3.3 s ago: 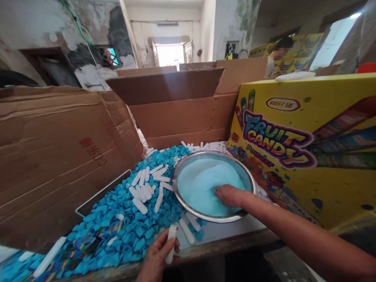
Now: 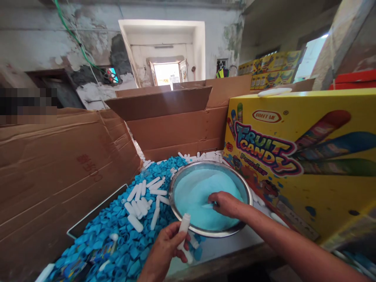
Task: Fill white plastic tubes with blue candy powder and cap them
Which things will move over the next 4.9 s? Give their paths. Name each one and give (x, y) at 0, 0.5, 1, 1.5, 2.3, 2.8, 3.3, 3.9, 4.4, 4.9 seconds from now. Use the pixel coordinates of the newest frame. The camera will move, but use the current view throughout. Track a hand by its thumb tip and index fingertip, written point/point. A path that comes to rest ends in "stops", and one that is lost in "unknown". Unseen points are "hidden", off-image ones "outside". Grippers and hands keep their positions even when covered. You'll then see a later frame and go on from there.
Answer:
white plastic tube: (183, 230) (192, 220) (198, 220) (202, 208) (202, 206) (202, 207) (202, 207) (202, 206) (168, 233) (142, 268)
small plastic scoop: (208, 206) (212, 200) (208, 201) (206, 192) (205, 191) (206, 191) (206, 191) (216, 210) stops
left hand: (189, 231)/(191, 231) (199, 221)/(198, 222) (204, 221)/(204, 222) (208, 209)/(207, 209) (207, 207)/(207, 207) (206, 206)/(206, 208) (207, 207)/(207, 208) (205, 209)/(207, 207) (173, 235)/(175, 226) (148, 270)/(152, 260)
right hand: (216, 208)/(209, 207) (220, 202)/(213, 200) (215, 199)/(207, 201) (212, 185)/(206, 192) (209, 185)/(208, 191) (206, 189)/(209, 191) (207, 190)/(209, 191) (211, 206)/(202, 194) (186, 233)/(184, 228) (200, 256)/(190, 257)

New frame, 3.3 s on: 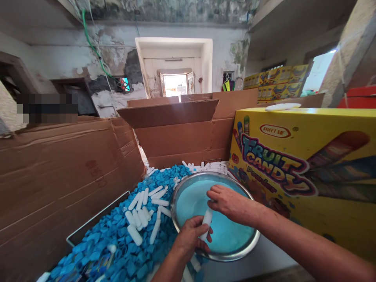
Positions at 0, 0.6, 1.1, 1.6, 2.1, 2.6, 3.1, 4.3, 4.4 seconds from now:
white plastic tube: (206, 224) (205, 223) (168, 252) outside outside outside outside outside outside
small plastic scoop: (210, 207) (220, 229) stops
blue plastic cap: hidden hidden hidden hidden (204, 269) outside outside hidden hidden
left hand: (210, 225)/(210, 226) (208, 227)/(211, 225) (173, 255)/(175, 243) outside/(148, 281) outside outside outside outside outside
right hand: (212, 206)/(214, 207) (215, 224)/(205, 210) (187, 254)/(185, 247) outside/(190, 281) (201, 279)/(199, 274) outside outside (168, 278)/(162, 273) (166, 281)/(163, 277)

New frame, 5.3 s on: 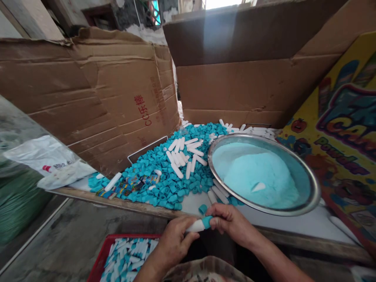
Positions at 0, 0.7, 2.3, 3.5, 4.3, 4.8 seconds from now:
white plastic tube: (213, 198) (213, 198) (213, 198) (214, 204) (203, 206) (205, 201)
small plastic scoop: (258, 186) (258, 186) (258, 186) (259, 186) (255, 193) (249, 187)
left hand: (199, 233)/(205, 223) (206, 239)/(209, 235) (131, 267)/(131, 248) (223, 206)/(218, 199) (211, 206)/(206, 201) unknown
right hand: (209, 221)/(210, 223) (212, 229)/(216, 232) (219, 218)/(214, 219) (271, 182)/(261, 182) (271, 195)/(262, 196) (249, 187)/(246, 192)

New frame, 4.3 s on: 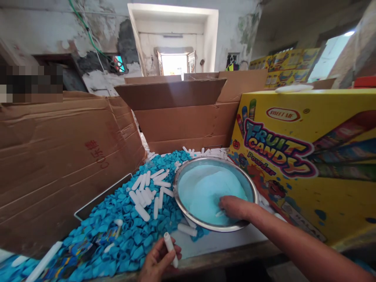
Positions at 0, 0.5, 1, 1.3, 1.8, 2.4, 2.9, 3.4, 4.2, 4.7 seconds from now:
white plastic tube: (170, 249) (172, 241) (173, 234) (194, 204) (204, 201) (206, 198) (205, 199) (206, 198) (206, 196) (189, 196)
small plastic scoop: (220, 212) (213, 208) (206, 204) (214, 195) (217, 191) (212, 187) (210, 189) (214, 196) (220, 206) (220, 206)
right hand: (230, 210)/(225, 213) (213, 208)/(211, 215) (214, 207)/(207, 206) (225, 196)/(215, 196) (227, 191)/(220, 193) (220, 184)/(217, 189) (216, 186)/(215, 190) (223, 182)/(217, 186) (209, 247)/(208, 255) (178, 254)/(171, 254)

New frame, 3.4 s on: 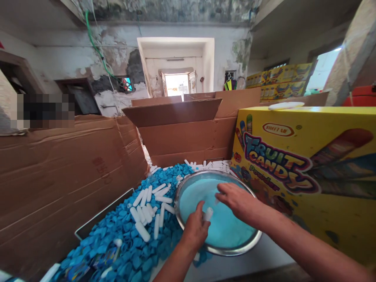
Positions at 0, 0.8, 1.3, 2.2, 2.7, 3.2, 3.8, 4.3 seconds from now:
white plastic tube: (207, 216) (207, 215) (188, 215) outside (155, 279) outside outside outside
small plastic scoop: (216, 215) (223, 226) stops
blue plastic cap: hidden hidden hidden hidden (169, 261) (175, 279) (176, 279) (146, 267)
left hand: (207, 224)/(205, 201) (210, 219)/(208, 209) (192, 222)/(191, 214) outside/(149, 281) outside/(162, 281) outside outside outside
right hand: (224, 198)/(218, 203) (211, 274)/outside outside (170, 264)/(164, 260) (167, 260)/(171, 262) (172, 280)/(180, 279) (171, 281)/(180, 280) (178, 277)/(177, 278)

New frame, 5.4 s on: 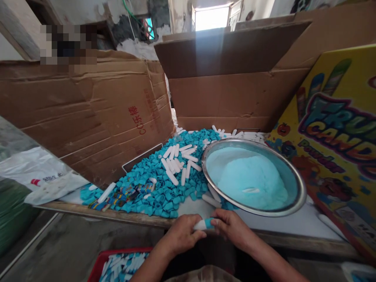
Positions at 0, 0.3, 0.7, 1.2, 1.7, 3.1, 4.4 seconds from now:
white plastic tube: (200, 226) (200, 230) (188, 246) hidden hidden hidden hidden
white plastic tube: (211, 201) (211, 201) (211, 201) (211, 201) hidden (194, 206) (219, 185)
blue plastic cap: (209, 223) (208, 229) (197, 242) hidden hidden hidden hidden
left hand: (204, 234)/(202, 234) (203, 239)/(201, 238) (192, 253)/(193, 252) (137, 266)/(141, 250) (200, 211)/(210, 200) (199, 211)/(196, 200) (224, 190)/(218, 183)
right hand: (209, 221)/(214, 226) (207, 228)/(213, 233) (196, 241)/(201, 246) (218, 221)/(213, 219) (215, 208)/(213, 208) (261, 188)/(255, 192) (250, 190)/(250, 194)

